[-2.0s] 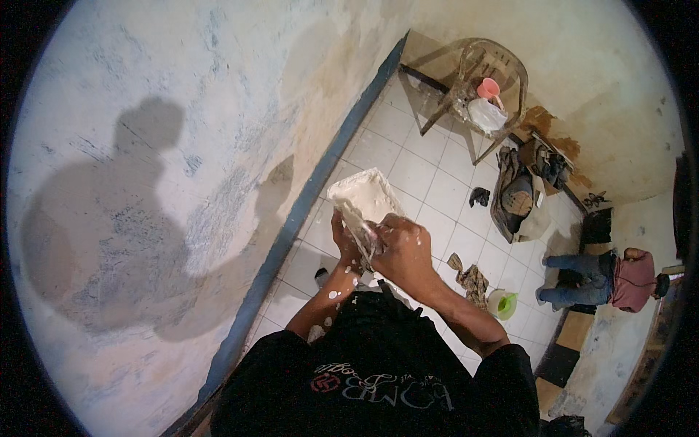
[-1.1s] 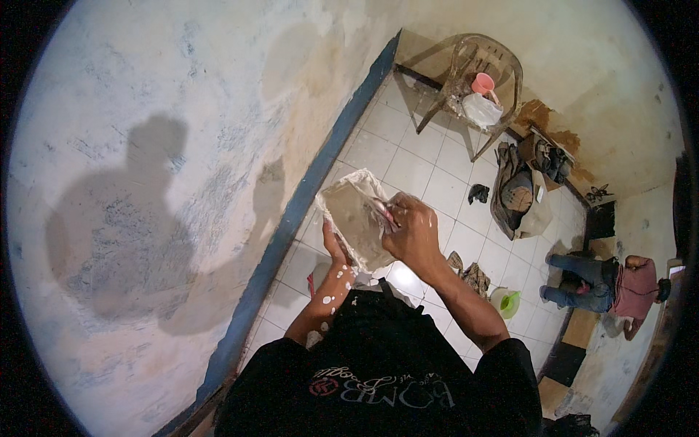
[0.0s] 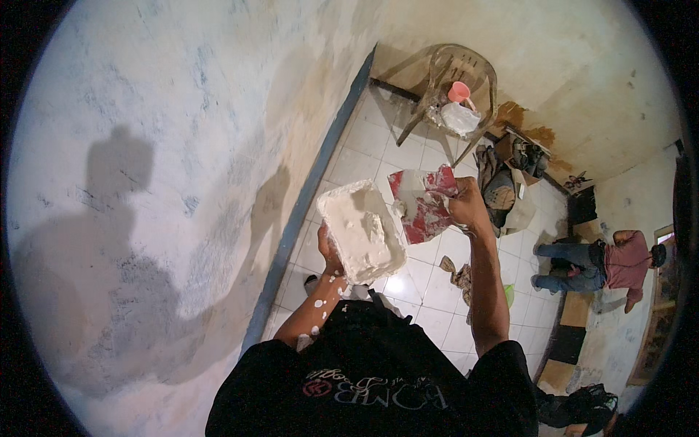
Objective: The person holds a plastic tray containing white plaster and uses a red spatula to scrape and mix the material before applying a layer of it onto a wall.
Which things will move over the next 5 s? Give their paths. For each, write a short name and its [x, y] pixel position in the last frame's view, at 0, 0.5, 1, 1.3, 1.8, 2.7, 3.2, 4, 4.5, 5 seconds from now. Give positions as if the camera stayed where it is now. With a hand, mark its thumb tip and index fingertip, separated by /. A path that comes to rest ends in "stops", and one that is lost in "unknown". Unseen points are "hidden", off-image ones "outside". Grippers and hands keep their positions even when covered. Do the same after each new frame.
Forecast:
red spatula: [423, 202] [407, 209] [399, 217] [415, 225] [398, 211] [373, 214] [355, 220] [356, 220] [371, 214] [356, 221]
right hand: [431, 197]/[430, 192] [421, 199]/[414, 196] [406, 237]/[396, 225] [423, 247]/[413, 235] [399, 235]/[400, 201] [382, 236]/[378, 210] [367, 236]/[365, 222] [366, 232]/[365, 205] [385, 231]/[385, 199] [370, 243]/[365, 215]

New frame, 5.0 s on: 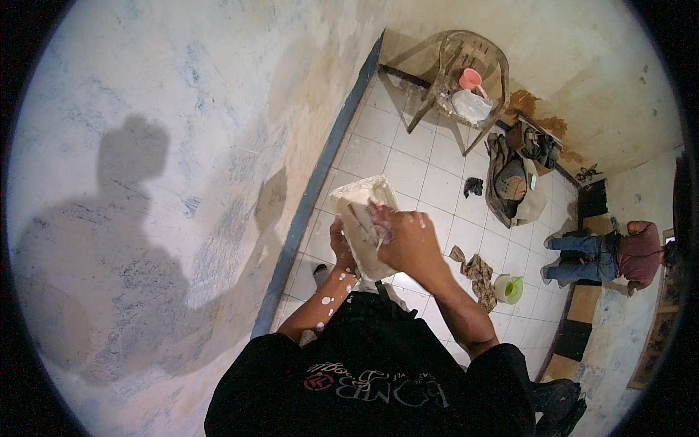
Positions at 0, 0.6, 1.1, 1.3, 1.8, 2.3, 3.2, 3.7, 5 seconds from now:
red spatula: [372, 223] [404, 209] [399, 209] [368, 230] [409, 211] [426, 210] [389, 205] [368, 223] [427, 205]
left hand: [334, 218]/[364, 202] [340, 217]/[367, 199] [345, 215]/[371, 199] [339, 215]/[368, 198] [328, 217]/[357, 193] [326, 219]/[355, 196] [331, 217]/[356, 197] [333, 217]/[363, 199] [317, 206]/[353, 179]
right hand: [387, 245]/[382, 216] [413, 223]/[412, 205] [404, 226]/[397, 205] [378, 250]/[369, 226] [415, 209]/[412, 200] [433, 214]/[432, 202] [396, 223]/[392, 202] [384, 242]/[376, 214] [437, 233]/[427, 201]

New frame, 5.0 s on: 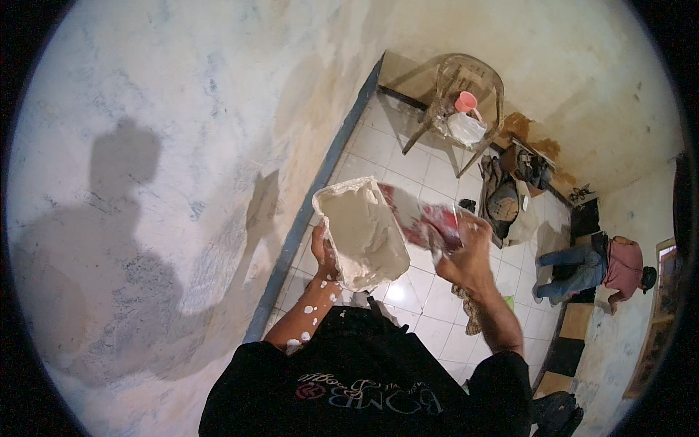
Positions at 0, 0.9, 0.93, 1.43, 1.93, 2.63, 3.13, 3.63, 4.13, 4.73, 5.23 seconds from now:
white plastic plaster tray: [362, 233] [362, 238] [361, 238] [357, 241] [355, 239] [340, 216] [340, 212] [339, 220] [339, 220] [339, 221] [340, 227]
red spatula: [423, 223] [379, 231] [381, 230] [388, 227] [373, 222] [352, 189] [346, 201] [360, 202] [339, 205] [336, 211] [349, 215]
left hand: [320, 221]/[353, 198] [330, 231]/[356, 213] [328, 231]/[355, 212] [316, 231]/[344, 210] [311, 229]/[341, 206] [301, 209]/[322, 190] [301, 207]/[324, 186] [298, 216]/[320, 195] unknown
right hand: [432, 249]/[424, 219] [396, 244]/[389, 224] [395, 238]/[390, 221] [403, 224]/[399, 212] [397, 219]/[392, 206] [371, 188]/[368, 172] [365, 197]/[365, 168] [369, 194]/[372, 173] [360, 206]/[355, 171] [356, 210]/[355, 178] [367, 217]/[366, 181]

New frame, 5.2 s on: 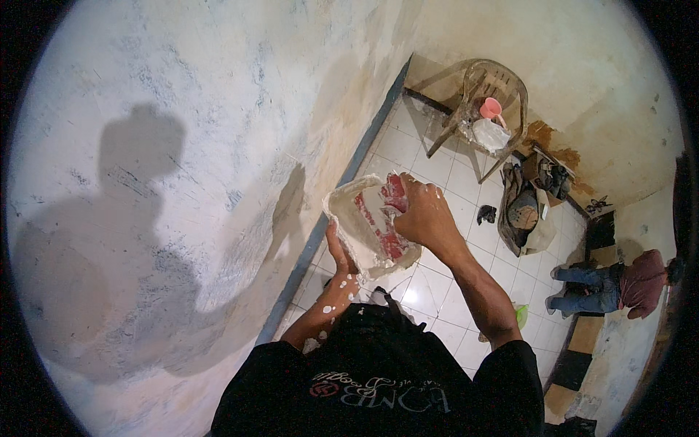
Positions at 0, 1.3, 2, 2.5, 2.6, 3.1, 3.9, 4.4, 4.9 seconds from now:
red spatula: [382, 215] [384, 200] [365, 223] [361, 232] [364, 235] [368, 221] [361, 217] [365, 216] [368, 213]
right hand: [400, 218]/[400, 182] [404, 209]/[398, 184] [389, 234]/[376, 218] [379, 240]/[363, 224] [383, 243]/[367, 227] [384, 231]/[375, 211] [375, 234]/[374, 218] [374, 232]/[376, 219] [378, 229]/[378, 211]

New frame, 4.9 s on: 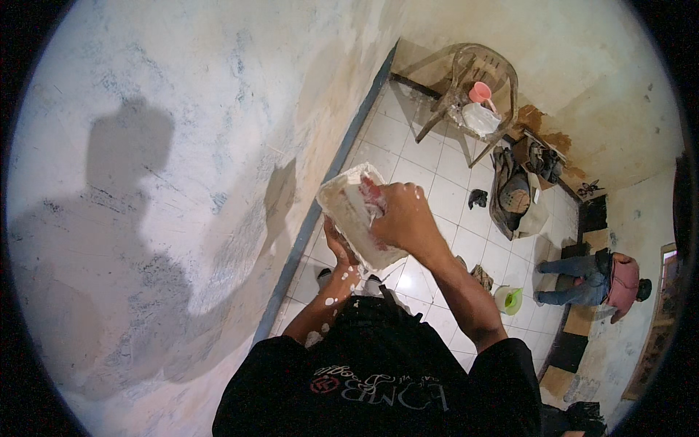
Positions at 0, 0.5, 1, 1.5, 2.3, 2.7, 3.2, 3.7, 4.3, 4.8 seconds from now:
red spatula: [365, 205] [367, 198] [382, 182] [397, 204] [405, 201] [392, 211] [397, 201] [398, 210] [371, 202] [367, 192]
left hand: [325, 214]/[350, 192] [325, 216]/[350, 194] [324, 214]/[348, 193] [324, 213]/[348, 193] [316, 213]/[338, 192] [312, 214]/[336, 190] [316, 209]/[340, 184] [312, 211]/[334, 185] [321, 212]/[343, 191] [324, 210]/[350, 187]
right hand: [377, 221]/[375, 202] [383, 216]/[386, 198] [399, 203]/[391, 181] [408, 222]/[407, 212] [412, 211]/[418, 200] [396, 224]/[405, 209] [410, 214]/[408, 196] [400, 220]/[401, 204] [388, 225]/[385, 204] [396, 208]/[386, 186]

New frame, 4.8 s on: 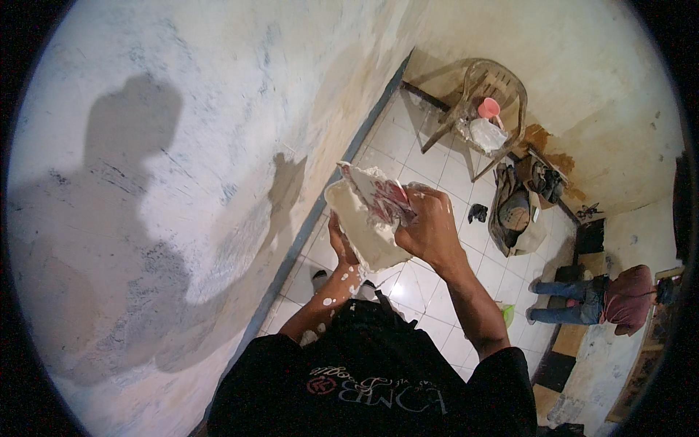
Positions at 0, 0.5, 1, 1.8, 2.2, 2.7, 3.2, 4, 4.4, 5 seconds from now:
red spatula: [378, 197] [411, 211] [429, 229] [444, 199] [415, 222] [422, 209] [433, 206] [399, 212] [372, 226] [399, 210]
left hand: [331, 211]/[358, 191] [330, 209]/[355, 189] [335, 194]/[362, 182] [332, 202]/[355, 186] [335, 208]/[357, 190] [334, 219]/[354, 196] [336, 223]/[351, 200] [345, 218]/[366, 197] [340, 215]/[365, 199] [332, 215]/[356, 194]
right hand: [404, 215]/[397, 192] [422, 221]/[413, 203] [447, 245]/[427, 239] [460, 208]/[456, 197] [430, 223]/[425, 218] [435, 215]/[433, 208] [445, 217]/[448, 208] [417, 228]/[414, 217] [394, 240]/[387, 217] [419, 216]/[413, 204]

